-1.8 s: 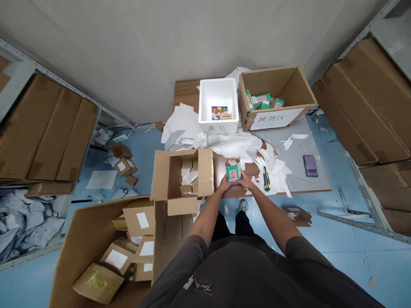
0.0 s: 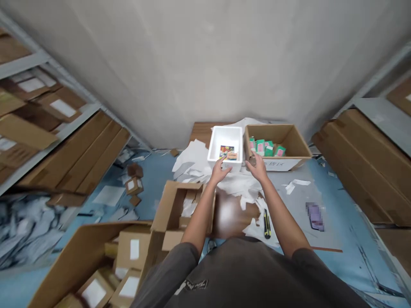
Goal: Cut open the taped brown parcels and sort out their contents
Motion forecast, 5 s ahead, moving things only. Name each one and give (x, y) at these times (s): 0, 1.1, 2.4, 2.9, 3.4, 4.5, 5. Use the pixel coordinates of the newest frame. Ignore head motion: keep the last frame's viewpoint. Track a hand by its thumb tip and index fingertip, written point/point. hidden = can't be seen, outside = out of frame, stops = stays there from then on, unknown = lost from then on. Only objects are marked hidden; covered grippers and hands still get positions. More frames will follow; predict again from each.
open cardboard box with packing paper: (184, 212) (195, 208) outside hidden hidden hidden hidden
small taped brown parcel with white label: (129, 287) (129, 287) (129, 287) (129, 287) (129, 287) (130, 299) (122, 306)
left hand: (231, 169)/(226, 158) (179, 241)/(181, 241) outside (253, 271)/(251, 254) outside outside/(133, 303) outside
right hand: (245, 162)/(250, 152) (200, 240)/(201, 243) outside (300, 277)/(302, 256) (146, 306)/(135, 288) (146, 296)/(132, 291) (139, 304)/(124, 300)

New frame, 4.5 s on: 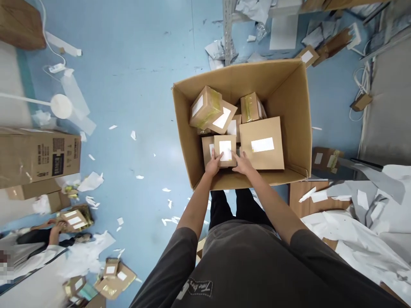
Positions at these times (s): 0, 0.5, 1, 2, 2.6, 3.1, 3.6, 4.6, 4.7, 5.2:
small taped brown parcel with white label: (225, 151) (225, 151) (253, 159) (316, 251) (327, 265) (333, 271) (327, 279) (327, 275) (329, 280) (337, 284)
left hand: (219, 169)/(222, 153) (219, 170)/(219, 154) (235, 186)/(241, 168) (302, 255)/(321, 244) (303, 261)/(320, 274) (316, 265)/(332, 266) (339, 286)/(349, 274) (312, 276)/(326, 271) (331, 282)/(337, 274) (321, 281)/(342, 281)
right hand: (233, 170)/(231, 151) (231, 171)/(229, 153) (253, 196)/(261, 173) (295, 257)/(312, 255) (300, 261)/(317, 266) (316, 275)/(326, 272) unknown

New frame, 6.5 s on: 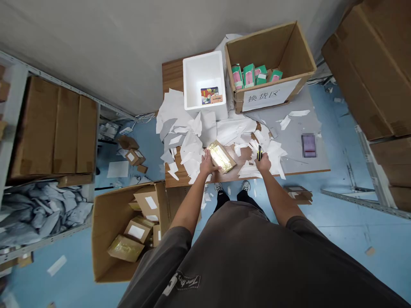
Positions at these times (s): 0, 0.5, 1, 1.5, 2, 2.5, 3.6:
small taped brown parcel with white label: (221, 157) (220, 158) (221, 158) (227, 159) (225, 160) (223, 164) (225, 165)
yellow and black utility knife: (259, 154) (216, 149) (219, 154) (240, 181) (247, 159) hidden (242, 175)
left hand: (222, 168)/(209, 149) (223, 169)/(213, 149) (221, 169)/(214, 149) (225, 170)/(219, 149) (229, 176)/(234, 162) (227, 179)/(231, 168) (227, 178)/(230, 168)
right hand: (257, 159)/(261, 155) (218, 154)/(217, 145) (217, 166)/(219, 153) (236, 184)/(237, 178) (237, 163)/(248, 154) unknown

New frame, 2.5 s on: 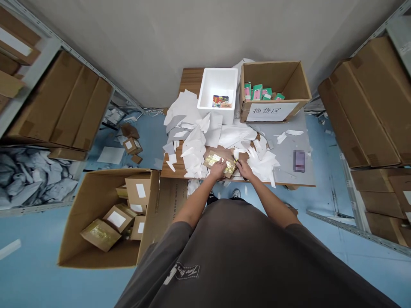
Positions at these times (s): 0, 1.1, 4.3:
yellow and black utility knife: hidden (236, 175) (232, 165)

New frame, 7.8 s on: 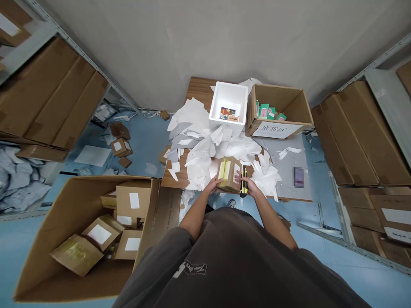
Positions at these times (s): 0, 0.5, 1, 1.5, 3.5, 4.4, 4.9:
yellow and black utility knife: (243, 181) (240, 180) (238, 179) (237, 174) (243, 171) (243, 179) (241, 183)

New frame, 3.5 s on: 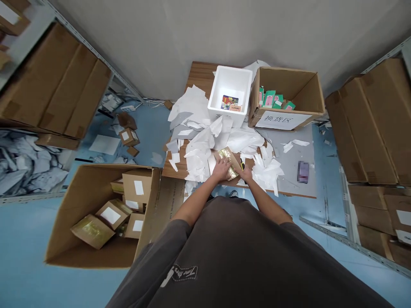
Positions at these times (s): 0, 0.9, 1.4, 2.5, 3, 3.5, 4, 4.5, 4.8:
small taped brown parcel with white label: (229, 163) (225, 166) (225, 165) (225, 167) (226, 168) (227, 165) (228, 164) (217, 171) (217, 170)
yellow and black utility knife: (242, 164) (242, 173) (239, 176) (240, 174) (252, 176) (246, 175) (241, 173) (238, 165) (238, 172)
left hand: (231, 177)/(232, 162) (227, 180)/(232, 165) (226, 180)/(230, 164) (230, 166)/(229, 160) (230, 169)/(230, 161) (223, 169)/(218, 160) (220, 176)/(231, 171) (223, 183)/(225, 168) (223, 182)/(225, 166)
right hand: (234, 170)/(242, 167) (242, 174)/(244, 176) (238, 176)/(241, 179) (241, 177)/(243, 173) (250, 178)/(253, 174) unknown

